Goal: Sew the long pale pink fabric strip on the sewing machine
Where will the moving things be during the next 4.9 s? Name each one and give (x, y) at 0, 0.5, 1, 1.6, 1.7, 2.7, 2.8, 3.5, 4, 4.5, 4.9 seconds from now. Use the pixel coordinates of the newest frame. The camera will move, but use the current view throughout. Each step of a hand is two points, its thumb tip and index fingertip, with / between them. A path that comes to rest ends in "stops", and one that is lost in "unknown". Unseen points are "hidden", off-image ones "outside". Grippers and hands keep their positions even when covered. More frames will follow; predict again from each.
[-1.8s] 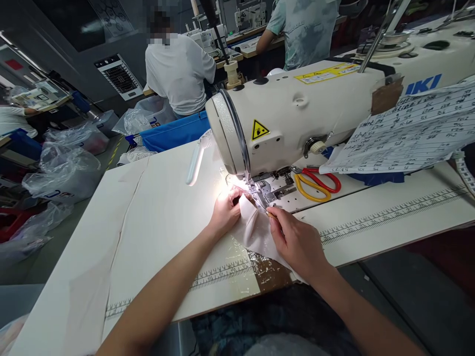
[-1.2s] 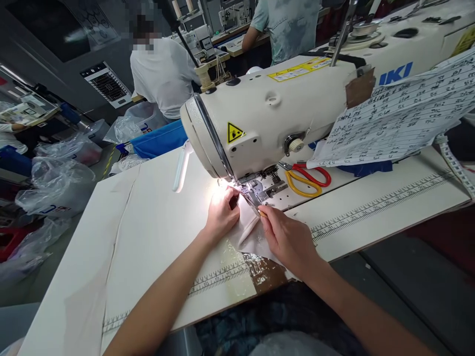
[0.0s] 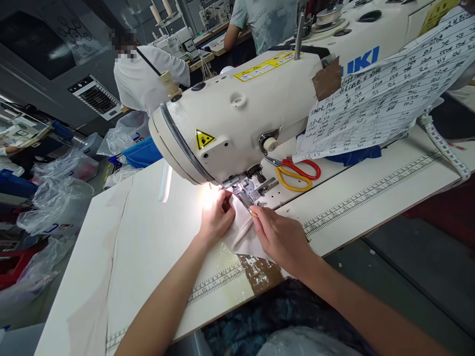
pale pink fabric strip: (243, 233) (241, 232) (256, 260) (258, 264) (258, 264) (259, 257) (259, 257) (248, 248) stops
wooden-handled awl: (251, 212) (251, 212) (286, 272) (281, 266) (280, 263) (267, 248) (266, 247) (252, 235) (273, 247) (271, 240) (273, 243)
left hand: (229, 205)/(232, 202) (227, 203)/(232, 205) (233, 216)/(243, 211) (236, 225)/(243, 208) (237, 224)/(242, 207) (245, 233)/(244, 210) (246, 234)/(245, 211) (238, 223)/(238, 206) (239, 226)/(244, 214) (234, 233)/(244, 219) (235, 232)/(240, 216)
right hand: (255, 216)/(251, 215) (256, 215)/(251, 212) (291, 278)/(281, 270) (287, 272)/(274, 262) (286, 270)/(273, 260) (274, 253)/(263, 246) (273, 253)/(262, 246) (259, 239)/(251, 236) (274, 254)/(266, 244) (275, 248)/(265, 235) (276, 251)/(268, 234)

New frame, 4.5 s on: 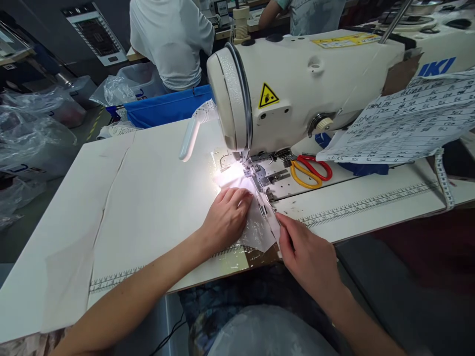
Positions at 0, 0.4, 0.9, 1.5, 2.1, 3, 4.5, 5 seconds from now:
pale pink fabric strip: (257, 222) (255, 224) (258, 223) (256, 211) (233, 178) (229, 177) (228, 169) hidden
wooden-handled awl: (280, 222) (284, 224) (293, 230) (297, 229) (298, 230) (295, 228) (244, 204) (251, 218)
left hand: (244, 209)/(255, 199) (246, 208)/(252, 195) (251, 210)/(256, 194) (252, 206)/(254, 193) (256, 210)/(254, 195) (253, 205)/(250, 193) (238, 194)/(243, 186) (125, 242)/(134, 232)
right hand: (284, 229)/(274, 216) (287, 231)/(280, 215) (296, 240)/(287, 223) (300, 239)/(292, 223) (298, 238)/(293, 223) (293, 236)/(291, 222) (247, 214)/(244, 201) unknown

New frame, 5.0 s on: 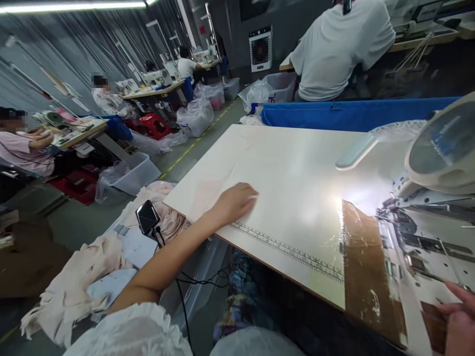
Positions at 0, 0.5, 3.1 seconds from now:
pale pink fabric strip: (212, 190) (247, 182) (392, 331)
wooden-handled awl: (399, 265) (420, 298) hidden
left hand: (253, 200)/(257, 197) (253, 208)/(255, 210) (388, 265)/(387, 232)

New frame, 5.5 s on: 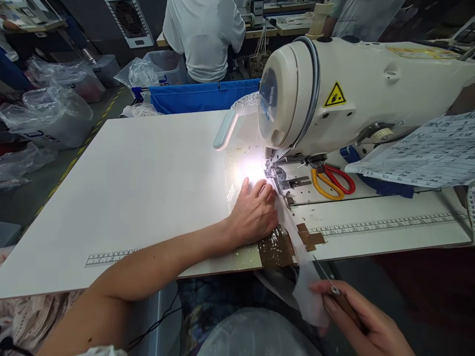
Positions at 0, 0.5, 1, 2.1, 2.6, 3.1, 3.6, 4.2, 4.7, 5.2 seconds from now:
pale pink fabric strip: (303, 265) (297, 260) (284, 247) (298, 256) (313, 274) (289, 270) (286, 230) (284, 229) (285, 230) (281, 229)
wooden-handled awl: (338, 297) (329, 272) (312, 258) hidden hidden (351, 288) (300, 204) (288, 192) stops
left hand: (277, 210)/(274, 197) (273, 203)/(270, 195) (266, 196)/(270, 189) (272, 207)/(273, 197) (272, 203)/(270, 193) (262, 182)/(267, 185) (276, 180)/(267, 185) (275, 179)/(271, 182) (280, 175)/(269, 181) (275, 176)/(269, 181)
right hand: (320, 295)/(306, 291) (311, 271)/(300, 265) (303, 261)/(290, 253) unknown

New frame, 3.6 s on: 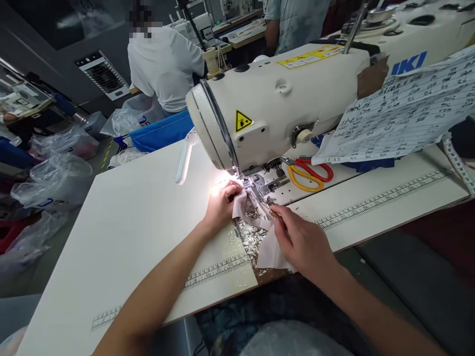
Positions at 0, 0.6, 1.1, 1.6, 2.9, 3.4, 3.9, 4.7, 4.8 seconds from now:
pale pink fabric strip: (267, 242) (267, 241) (267, 242) (264, 241) (297, 275) (297, 281) (281, 267) (268, 253) (267, 252)
wooden-handled awl: (272, 213) (262, 202) (263, 202) (262, 202) hidden (326, 282) (307, 262) (284, 234) (283, 233)
left hand: (248, 193)/(243, 199) (248, 192)/(245, 196) (250, 187)/(243, 195) (247, 189)/(243, 195) (248, 210)/(254, 201) (244, 209)/(251, 198) (243, 210)/(251, 199) (241, 203)/(249, 197) (240, 203)/(249, 198)
right hand: (277, 218)/(268, 210) (268, 210)/(260, 202) (269, 210)/(262, 205) (270, 211)/(260, 201) unknown

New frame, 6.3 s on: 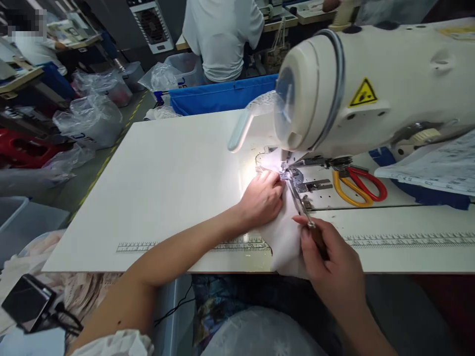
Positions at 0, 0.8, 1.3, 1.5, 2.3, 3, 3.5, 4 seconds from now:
pale pink fabric strip: (284, 237) (285, 217) (288, 216) (286, 216) (284, 214) (283, 211) (298, 252) (299, 251)
wooden-handled awl: (313, 229) (311, 209) (307, 204) (303, 201) (302, 201) (302, 198) (336, 266) (335, 267)
left hand: (283, 193)/(281, 193) (283, 180)/(283, 185) (287, 179)/(284, 184) (287, 179)/(282, 185) (286, 181)/(285, 183) (283, 179)/(283, 182) (286, 192)/(289, 191) (285, 201)/(295, 193)
right hand: (303, 231)/(293, 221) (316, 215)/(306, 206) (314, 207)/(302, 200) (312, 206)/(300, 199) (308, 206)/(297, 199) (308, 204)/(299, 202) (341, 267)/(328, 261) (341, 274)/(326, 258)

